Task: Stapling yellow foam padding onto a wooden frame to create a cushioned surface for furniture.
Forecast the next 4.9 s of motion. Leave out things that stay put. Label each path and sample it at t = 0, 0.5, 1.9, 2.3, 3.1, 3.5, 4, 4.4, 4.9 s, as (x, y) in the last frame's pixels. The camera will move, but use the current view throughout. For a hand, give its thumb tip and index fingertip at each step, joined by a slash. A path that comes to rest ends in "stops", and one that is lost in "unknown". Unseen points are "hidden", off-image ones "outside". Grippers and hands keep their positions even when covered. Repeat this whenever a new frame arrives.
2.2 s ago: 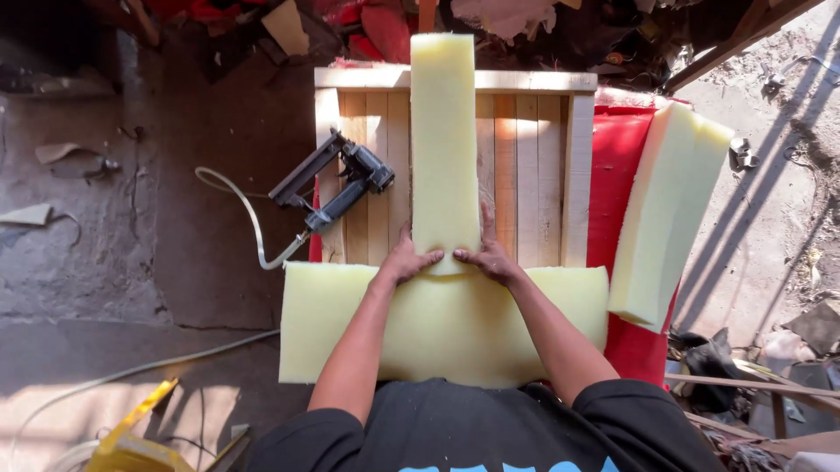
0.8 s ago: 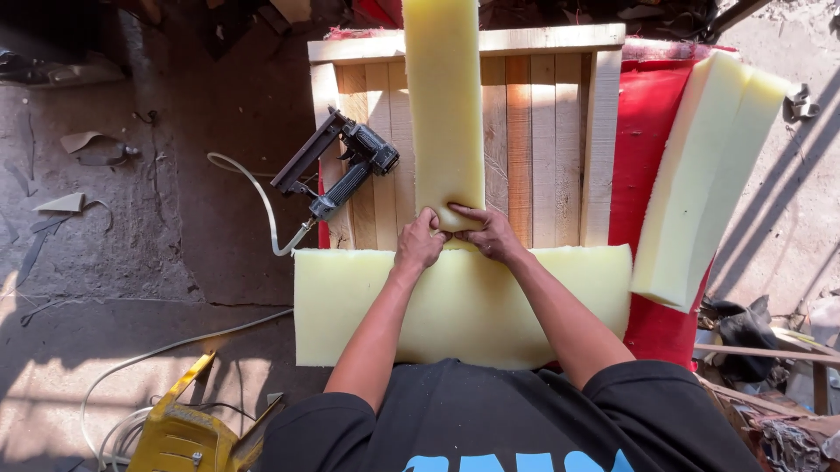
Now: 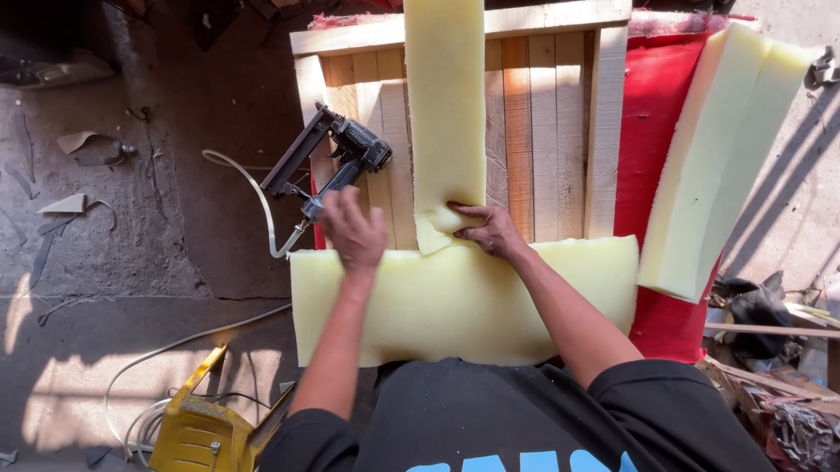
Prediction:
black pneumatic staple gun: (333, 153) (328, 157) (439, 264) (447, 264) (467, 326) stops
wide yellow foam strip: (446, 121) (444, 117) (444, 115) (443, 117) (446, 113) (448, 103) (449, 102) (450, 105) (444, 115)
left hand: (375, 210)/(357, 186) (333, 207)/(328, 156) (450, 296)/(448, 292) (454, 294)/(450, 289) (455, 290)/(457, 285) (446, 230)/(447, 225) (453, 222)/(451, 224) (452, 221)/(450, 225) (458, 232)/(439, 228)
right hand: (451, 235)/(449, 207) (452, 235)/(450, 210) (460, 230)/(453, 210) (460, 231)/(452, 210) (466, 239)/(458, 228) (464, 232)/(460, 221) (466, 226)/(466, 222) (466, 227)/(469, 222) (470, 230)/(475, 228)

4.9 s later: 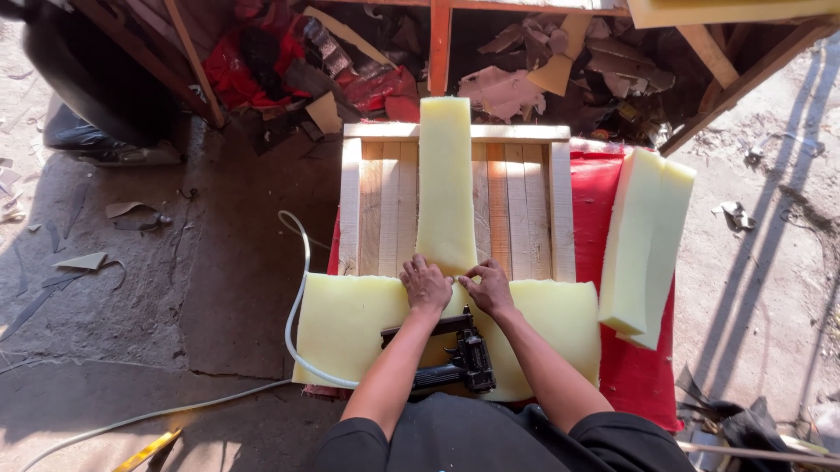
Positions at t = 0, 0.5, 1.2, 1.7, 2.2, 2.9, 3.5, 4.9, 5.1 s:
narrow yellow foam strip: (630, 241) (630, 241) (630, 241) (630, 241) (630, 241) (414, 177) (363, 200) stops
narrow yellow foam strip: (663, 252) (663, 252) (663, 252) (663, 252) (657, 246) (777, 277) (629, 194) (563, 189) (565, 187)
left hand: (450, 279)/(434, 276) (424, 277)/(424, 283) (449, 353)/(449, 335) (491, 291)/(475, 277) (588, 326)/(560, 300) (408, 261)/(378, 239) (484, 271)/(460, 249) (577, 267)/(548, 271) (579, 264)/(548, 269)
right hand: (461, 276)/(464, 277) (470, 280)/(473, 276) (490, 321)/(486, 288) (496, 321)/(499, 296) (622, 305)/(642, 313) (716, 352)/(717, 347) (602, 280)/(591, 276) (577, 291)/(580, 277) (581, 280)/(581, 273)

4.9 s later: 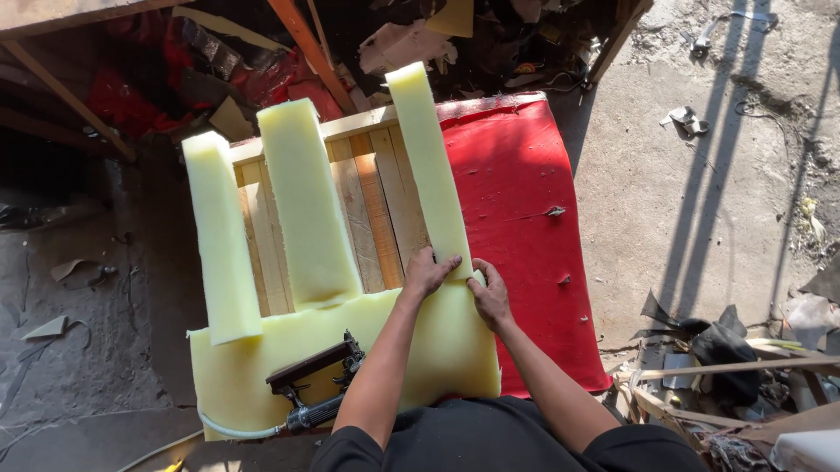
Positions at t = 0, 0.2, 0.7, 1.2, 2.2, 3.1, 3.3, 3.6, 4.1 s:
left hand: (460, 256)/(438, 263) (459, 253)/(437, 262) (464, 248)/(441, 257) (461, 248)/(439, 257) (463, 257)/(440, 264) (459, 277)/(444, 249) stops
right hand: (468, 279)/(474, 260) (467, 269)/(475, 256) (470, 260)/(475, 250) (468, 258)/(470, 244) (468, 262)/(464, 229) (458, 262)/(450, 237) stops

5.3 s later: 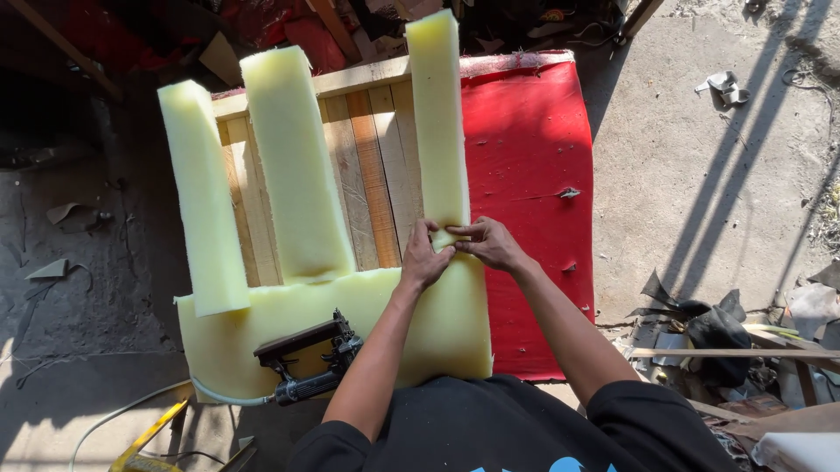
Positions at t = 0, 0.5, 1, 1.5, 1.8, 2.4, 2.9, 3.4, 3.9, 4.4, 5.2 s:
black pneumatic staple gun: (315, 359) (315, 359) (315, 359) (315, 359) (315, 359) (315, 359) (315, 359) (315, 359) (330, 353) (337, 348) (442, 267)
narrow yellow foam strip: (440, 131) (461, 227) (436, 113) (441, 138) (441, 139) (440, 148) (444, 149) (441, 121) (437, 141) (436, 140) (427, 135)
left hand: (451, 250)/(434, 229) (322, 233)/(363, 197) (455, 226)/(429, 196) (446, 237)/(429, 216) (448, 242)/(433, 220) (450, 253)/(431, 232) (460, 265)/(450, 247) (458, 247)/(454, 240) (317, 354)/(317, 321) (329, 391)/(321, 342) (437, 304)/(437, 301)
right hand: (453, 245)/(450, 226) (508, 261)/(504, 189) (461, 178)/(475, 160) (451, 243)/(457, 230) (459, 248)/(469, 224) (466, 260)/(463, 221) (460, 262)/(456, 227) (453, 244)/(453, 228) (450, 248)/(448, 231) (451, 245)/(449, 229) (452, 251)/(454, 248)

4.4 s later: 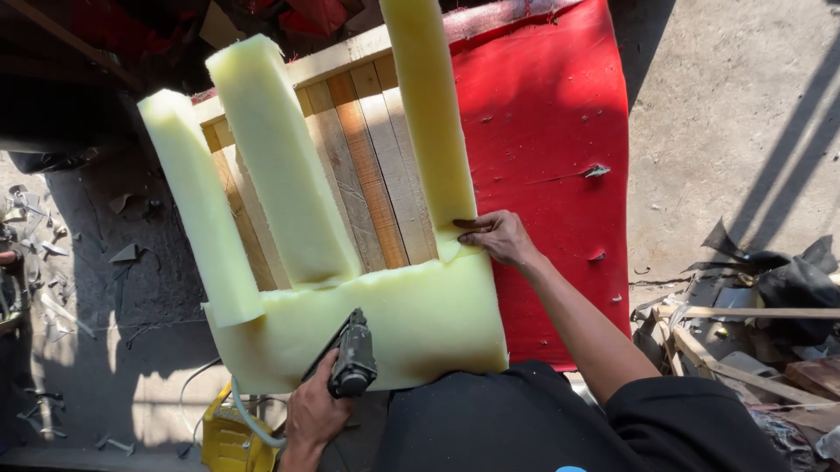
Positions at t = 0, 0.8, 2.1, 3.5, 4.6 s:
black pneumatic staple gun: (346, 359) (449, 270) (421, 358) (462, 328) (386, 342)
narrow yellow foam strip: (432, 121) (423, 114) (431, 111) (449, 94) (442, 108)
left hand: (348, 394)/(336, 345) (446, 310)/(448, 303) (434, 381)/(405, 351) (472, 222)/(471, 224) (378, 384)/(402, 361)
right hand: (460, 240)/(458, 219) (464, 243)/(467, 237) (478, 238)/(470, 225) (486, 228)/(486, 224) (476, 219)/(492, 199)

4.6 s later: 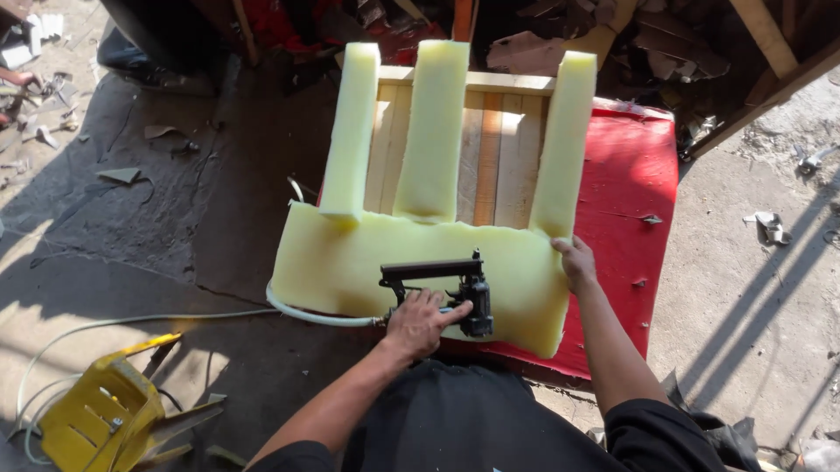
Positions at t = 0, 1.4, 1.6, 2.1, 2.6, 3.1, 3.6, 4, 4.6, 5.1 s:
black pneumatic staple gun: (444, 296) (405, 282) (405, 282) (405, 282) (405, 282) (405, 282) (405, 282) (405, 282) (391, 278) (302, 285)
narrow yellow foam strip: (350, 131) (328, 116) (334, 115) (332, 113) (332, 114) (340, 109) (352, 106) (354, 109) (337, 112) (334, 104)
left hand: (432, 322)/(469, 304) (325, 204)/(320, 200) (321, 206)/(318, 200) (320, 205)/(315, 198) (317, 204)/(313, 190) (318, 205)/(315, 199) (326, 203)/(322, 200) (331, 239)/(328, 235) (406, 308)/(416, 302) (285, 302)/(305, 280)
right hand: (547, 237)/(558, 233) (329, 197)/(346, 199) (331, 202)/(351, 204) (322, 199)/(332, 165) (328, 204)/(330, 181) (327, 212)/(333, 188) (335, 211)/(343, 200) (331, 208)/(340, 200) (322, 206)/(329, 198) (324, 204)/(326, 197)

